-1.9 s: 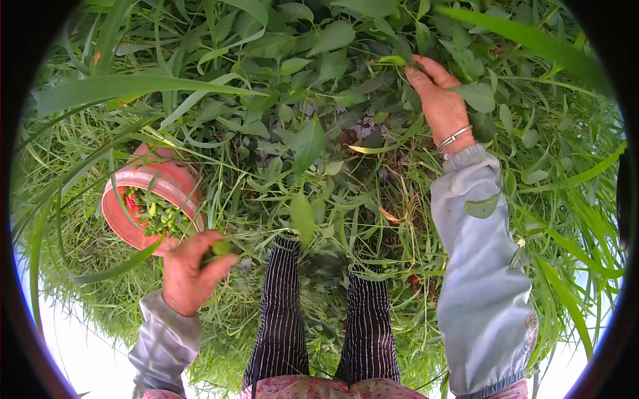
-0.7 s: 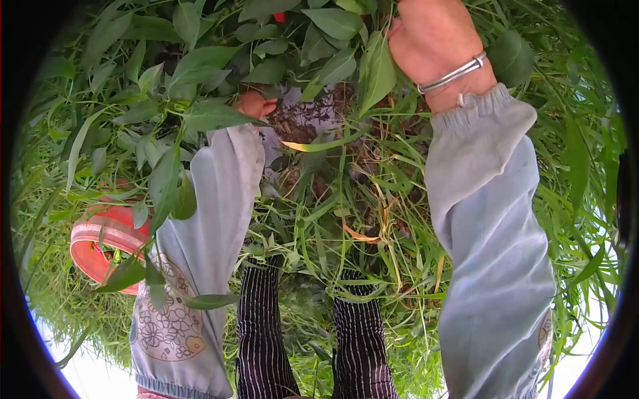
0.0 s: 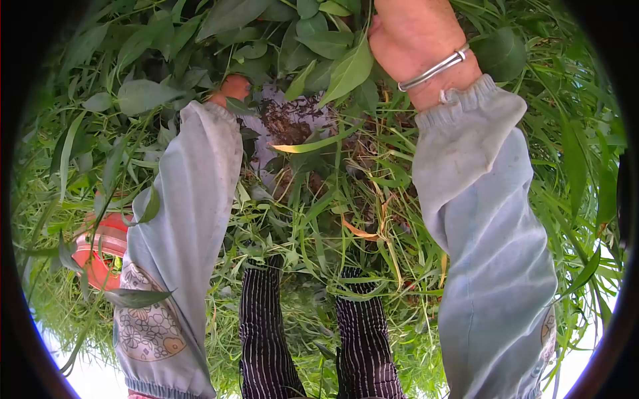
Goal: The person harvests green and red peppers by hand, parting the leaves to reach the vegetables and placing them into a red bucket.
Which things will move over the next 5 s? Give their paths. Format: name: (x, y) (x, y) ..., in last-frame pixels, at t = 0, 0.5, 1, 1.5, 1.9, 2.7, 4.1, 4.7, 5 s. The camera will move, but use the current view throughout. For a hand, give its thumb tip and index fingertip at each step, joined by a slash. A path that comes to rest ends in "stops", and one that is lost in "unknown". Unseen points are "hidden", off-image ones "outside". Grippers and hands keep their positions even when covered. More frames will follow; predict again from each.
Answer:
left hand: (254, 61)/(253, 59) (256, 75)/(257, 74) (264, 101)/(266, 100) (490, 147)/(494, 142) (435, 75)/(430, 54) (418, 145)/(397, 119) (422, 171)/(413, 162) (390, 187)/(385, 160) (384, 196)/(389, 161)
right hand: outside (350, 4)/outside (299, 58)/outside (574, 99)/(579, 53) (502, 201)/(517, 165) (466, 225)/(459, 188) (505, 186)/(486, 173) (499, 180)/(481, 173) (503, 184)/(480, 179)

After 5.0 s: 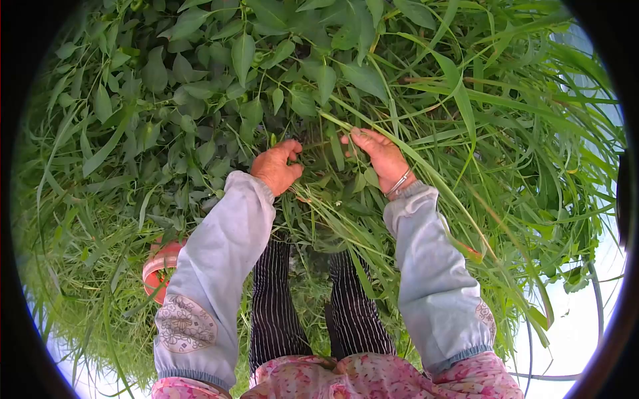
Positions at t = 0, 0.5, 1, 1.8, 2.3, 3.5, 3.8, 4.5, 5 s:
handful of green peppers: hidden hidden hidden (319, 192) (253, 131) (218, 108) (209, 121) (194, 157) (208, 191)
bunch of green peppers: hidden hidden hidden hidden hidden (292, 93) (267, 193) hidden hidden
left hand: (298, 171)/(296, 152) (283, 166)/(274, 152) (292, 169)/(287, 156) (305, 200)/(310, 178) (253, 141)/(254, 125) (205, 69)/(204, 66) (206, 81)/(207, 76) (195, 122)/(201, 114) (213, 157)/(214, 136)
right hand: (355, 132)/(344, 137) (354, 133)/(344, 134) (352, 134)/(340, 140) (337, 155)/(339, 154) (326, 180)/(307, 149) (304, 87)/(293, 93) (290, 196)/(262, 190) (236, 66)/(231, 62) (275, 121)/(263, 105)

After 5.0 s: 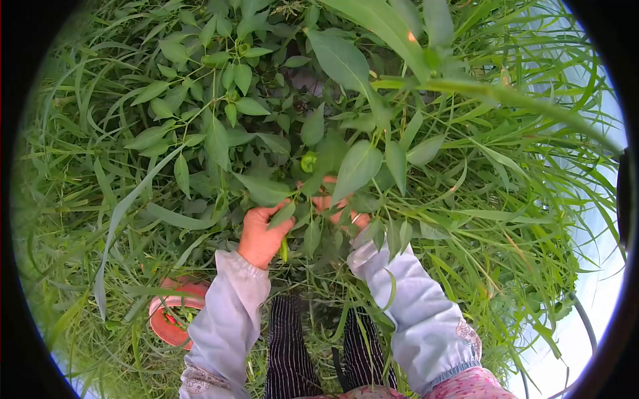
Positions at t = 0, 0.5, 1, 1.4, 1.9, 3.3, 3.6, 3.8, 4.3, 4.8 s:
handful of green peppers: (284, 247) hidden hidden hidden hidden hidden hidden hidden (264, 208) (279, 205)
bunch of green peppers: hidden hidden hidden (459, 354) (365, 282) (346, 268) (323, 232) (283, 240) hidden hidden
left hand: (294, 221)/(293, 203) (306, 236)/(315, 200) (310, 230)/(321, 211) (306, 235)/(319, 218) (308, 236)/(320, 218) (316, 236)/(322, 216) (322, 242)/(320, 230) (326, 252)/(321, 238) (273, 210)/(273, 200) (303, 224)/(301, 216)
right hand: (329, 197)/(316, 181) (317, 225)/(317, 216) (390, 285)/(390, 282) (472, 338)/(465, 346) (349, 267)/(349, 268) (339, 286)/(337, 271) (319, 254)/(306, 221) (296, 245)/(276, 226) (323, 258)/(308, 243) (318, 262)/(311, 247)

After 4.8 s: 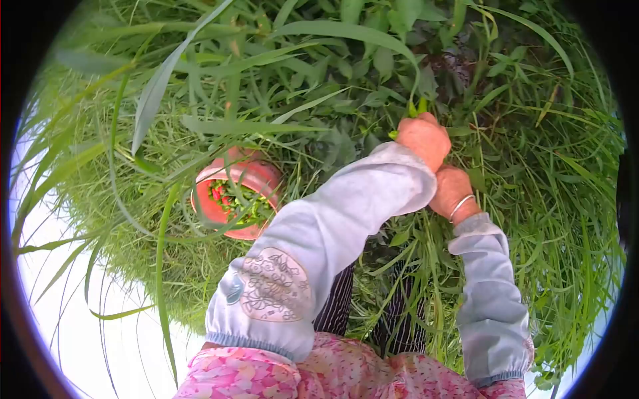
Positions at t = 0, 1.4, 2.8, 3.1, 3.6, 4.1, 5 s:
handful of green peppers: (411, 115) hidden (443, 120) (436, 109) (422, 87) (405, 94) (381, 105)
left hand: (430, 146)/(429, 138) (443, 122)/(446, 116) (430, 122)/(446, 111) (442, 147)/(441, 135) (429, 106)/(429, 101) (358, 80)/(347, 76) (382, 112)/(377, 97)
right hand: (424, 193)/(423, 175) (413, 198)/(404, 179) (393, 201)/(388, 182) (389, 202)/(387, 189) (394, 202)/(387, 179) (389, 201)/(383, 179) (394, 202)/(396, 189)

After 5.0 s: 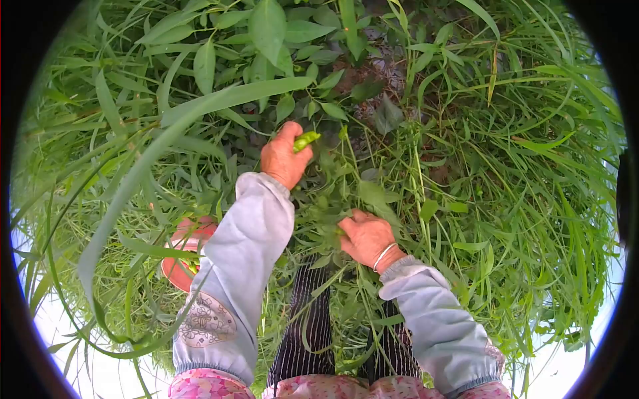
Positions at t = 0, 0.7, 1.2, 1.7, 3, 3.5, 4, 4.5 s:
red bucket: (188, 255) (199, 264) (200, 269) (182, 249) stops
left hand: (307, 148)/(298, 133) (210, 297)/(203, 280) (225, 300)/(225, 286) (168, 182)/(166, 138) (261, 278)/(258, 272) (316, 202)/(340, 173) (321, 203)/(345, 181) (317, 209)/(345, 184)
right hand: (345, 237)/(343, 224) (224, 292)/(232, 278) (290, 269)/(280, 251) (406, 152)/(431, 109) (408, 203)/(404, 190) (396, 260)/(384, 225) (415, 127)/(413, 134) (379, 127)/(384, 127)

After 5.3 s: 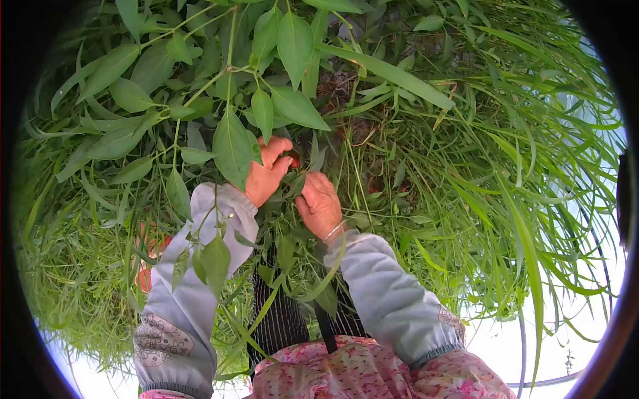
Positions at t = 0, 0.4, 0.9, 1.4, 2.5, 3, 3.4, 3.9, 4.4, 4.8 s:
left hand: (285, 161)/(289, 146) (284, 182)/(295, 170) (263, 160)/(277, 139) (289, 198)/(311, 179) (210, 166)/(212, 156) (267, 193)/(253, 179) (257, 199)/(244, 179) (273, 197)/(262, 179) (208, 215)/(205, 198) (201, 180)/(194, 167)
right hand: (300, 199)/(295, 181) (301, 202)/(295, 184) (310, 189)/(308, 176) (312, 197)/(310, 180) (348, 189)/(342, 179) (377, 186)/(378, 160) (287, 180)/(278, 167) (223, 187)/(210, 183) (271, 195)/(260, 189) (272, 189)/(259, 182)

